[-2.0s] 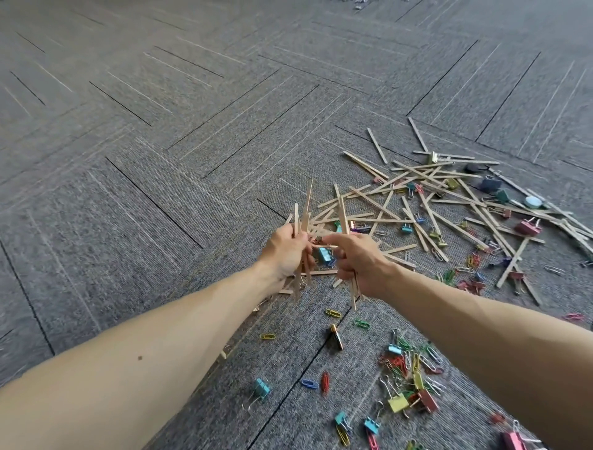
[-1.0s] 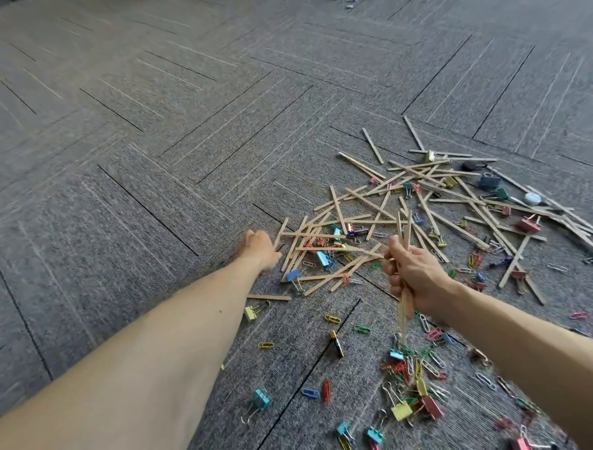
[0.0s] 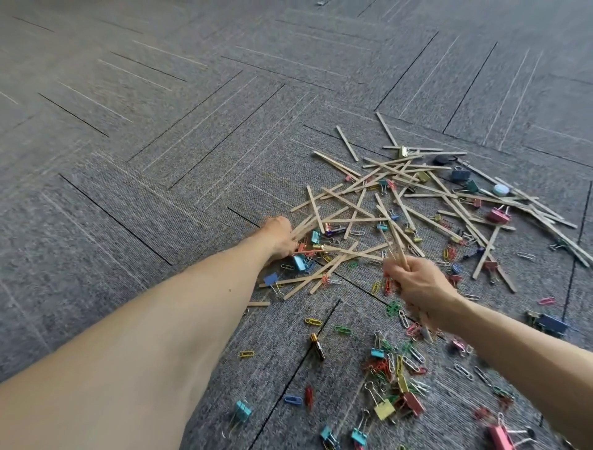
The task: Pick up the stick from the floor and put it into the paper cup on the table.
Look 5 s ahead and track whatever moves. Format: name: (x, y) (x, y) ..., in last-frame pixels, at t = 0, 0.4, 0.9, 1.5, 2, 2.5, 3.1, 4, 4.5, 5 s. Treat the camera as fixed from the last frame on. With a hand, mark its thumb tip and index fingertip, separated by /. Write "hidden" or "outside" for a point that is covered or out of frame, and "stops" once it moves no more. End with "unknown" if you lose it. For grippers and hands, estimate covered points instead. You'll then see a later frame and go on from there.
bundle of wooden sticks: (409, 281) (390, 258) (367, 262) (392, 258) (390, 272) (391, 270) (398, 273) (337, 282) (390, 261) (412, 254)
bundle of wooden sticks: (295, 232) (281, 231) (288, 248) (306, 249) (305, 257) (299, 271) (309, 269) (274, 289) (285, 294) (306, 283)
left hand: (293, 245)/(286, 240) (274, 244)/(277, 239) (309, 264)/(300, 246) (302, 259)/(307, 263) (308, 271)/(314, 272) (329, 256)/(316, 275) (323, 260)/(328, 258) (284, 297)/(279, 297) (308, 288)/(297, 290) (318, 279)/(314, 290)
right hand: (382, 263)/(385, 280) (360, 259)/(369, 247) (352, 262)/(361, 257) (378, 268)/(382, 277) (373, 278)/(383, 288) (384, 279)/(393, 287) (376, 267)/(381, 274) (333, 276)/(337, 277) (375, 264)/(378, 270) (397, 250)/(399, 258)

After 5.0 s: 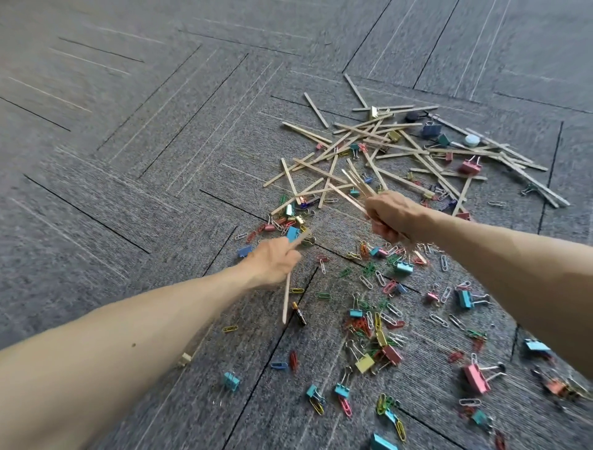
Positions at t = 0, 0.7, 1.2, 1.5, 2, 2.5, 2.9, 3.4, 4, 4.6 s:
bundle of wooden sticks: (383, 213) (403, 230) (375, 221) (372, 220) (369, 219) (369, 218) (370, 219) (371, 219) (396, 185) (383, 167)
bundle of wooden sticks: (283, 255) (290, 182) (303, 183) (296, 179) (272, 178) (280, 156) (306, 161) (308, 179) (270, 190) (269, 187)
left hand: (294, 249)/(290, 260) (318, 184)/(286, 185) (320, 195)/(299, 163) (295, 193)/(294, 191) (282, 192)/(269, 198) (288, 152)/(282, 160) (317, 168)/(301, 160) (306, 179)/(303, 179) (286, 183)/(274, 190) (291, 179)/(271, 187)
right hand: (368, 212)/(370, 219) (386, 241)/(381, 237) (362, 226)/(362, 233) (365, 220)/(366, 225) (365, 222)/(365, 228) (365, 223)/(364, 226) (365, 225)/(361, 226) (366, 223)/(364, 225) (373, 188)/(383, 198) (359, 178)/(374, 183)

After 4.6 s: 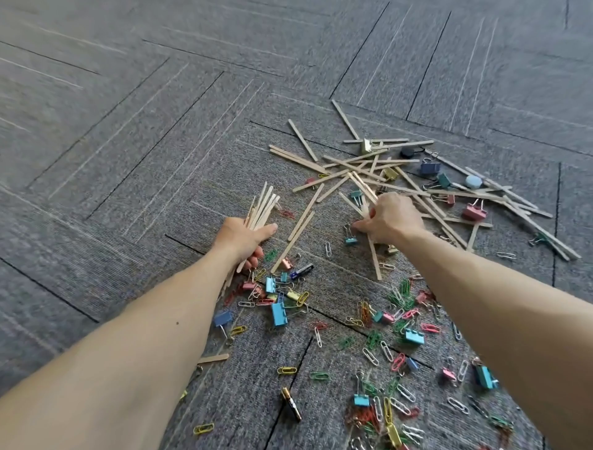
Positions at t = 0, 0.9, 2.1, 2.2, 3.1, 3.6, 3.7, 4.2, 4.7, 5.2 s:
bundle of wooden sticks: (383, 212) (331, 197) (397, 237) (415, 237) (526, 227) hidden hidden hidden hidden hidden
bundle of wooden sticks: (250, 232) (251, 227) (254, 227) (259, 225) (278, 155) hidden hidden hidden hidden hidden
left hand: (276, 224)/(252, 230) (275, 222)/(255, 231) (274, 222)/(256, 239) (275, 222)/(256, 240) (309, 149)/(316, 155) unknown
right hand: (355, 223)/(372, 229) (317, 198)/(321, 205) (373, 235)/(386, 249) (387, 237)/(396, 253) (450, 191)/(458, 221) unknown

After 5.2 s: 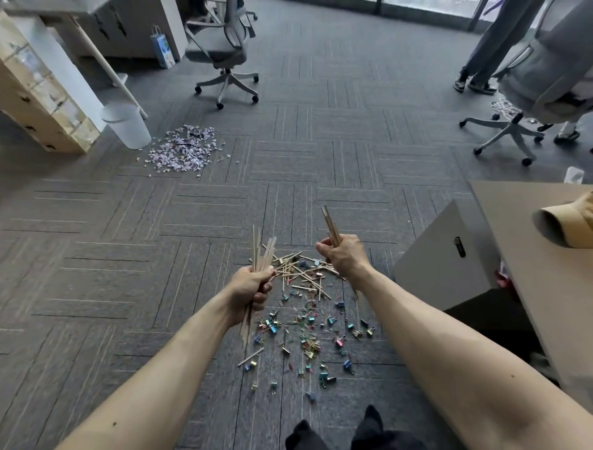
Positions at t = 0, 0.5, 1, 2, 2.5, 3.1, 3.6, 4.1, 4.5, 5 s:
bundle of wooden sticks: (341, 251) (417, 255) outside outside outside outside outside outside outside outside
bundle of wooden sticks: (254, 283) (318, 249) (509, 270) outside outside outside outside outside outside outside
left hand: (273, 269)/(272, 276) (341, 229)/(327, 245) (551, 256)/(520, 274) outside outside outside outside outside outside outside
right hand: (318, 244)/(319, 249) (401, 223)/(416, 240) outside outside outside outside outside outside outside outside

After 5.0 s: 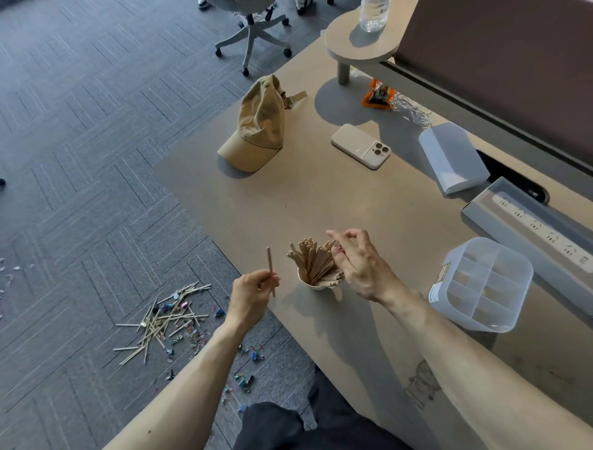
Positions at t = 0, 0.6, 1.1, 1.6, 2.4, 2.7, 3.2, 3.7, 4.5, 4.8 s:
single wooden stick: (271, 272) (325, 247) hidden hidden hidden hidden hidden hidden hidden hidden
left hand: (277, 279)/(280, 279) (323, 256)/(325, 260) (302, 257)/(301, 253) (287, 257)/(285, 253) (18, 442)/(20, 443) outside outside outside outside (66, 417)/(60, 419)
right hand: (334, 247)/(328, 231) (317, 247)/(313, 232) (327, 248)/(327, 224) (311, 258)/(306, 232) (81, 378)/(94, 376) (53, 419)/(68, 420) (53, 392)/(67, 394) (33, 439)/(35, 449) outside outside

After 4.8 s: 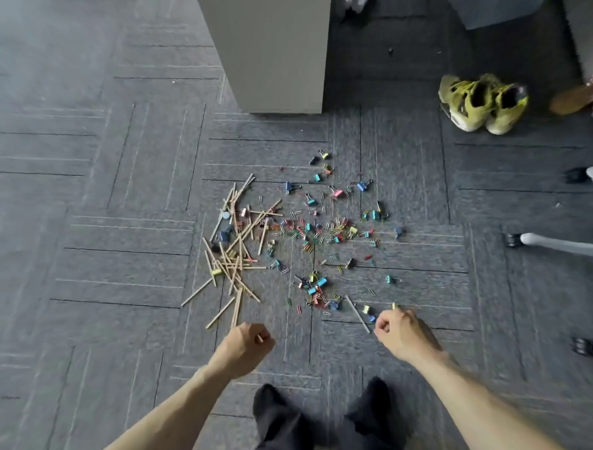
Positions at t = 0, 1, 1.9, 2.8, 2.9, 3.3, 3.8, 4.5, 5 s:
single wooden stick: (358, 314) (346, 302) hidden hidden hidden hidden hidden hidden hidden
bundle of wooden sticks: hidden hidden (251, 286) (258, 281) (258, 282) (255, 280) (267, 273) (275, 269) (279, 267)
small bunch of wooden sticks: (235, 309) (235, 309) (233, 311) (230, 311) (230, 310) (250, 287) hidden hidden hidden
single wooden stick: (197, 292) (197, 292) (197, 292) (197, 292) (197, 292) (197, 292) (201, 291) (274, 277) hidden
left hand: (272, 341)/(267, 347) (288, 317)/(288, 322) (232, 302)/(230, 311) (228, 305)/(228, 308) (230, 302)/(229, 307) (247, 287)/(246, 288) (212, 288)/(209, 295) (238, 273)/(231, 256) (237, 265)/(238, 268)
right hand: (378, 328)/(380, 335) (347, 303)/(349, 305) (249, 286)/(250, 278) (249, 285)/(249, 287) (248, 286)/(248, 287) (243, 277)/(245, 281) (254, 268)/(254, 273) (265, 264)/(264, 270) (267, 260)/(267, 267)

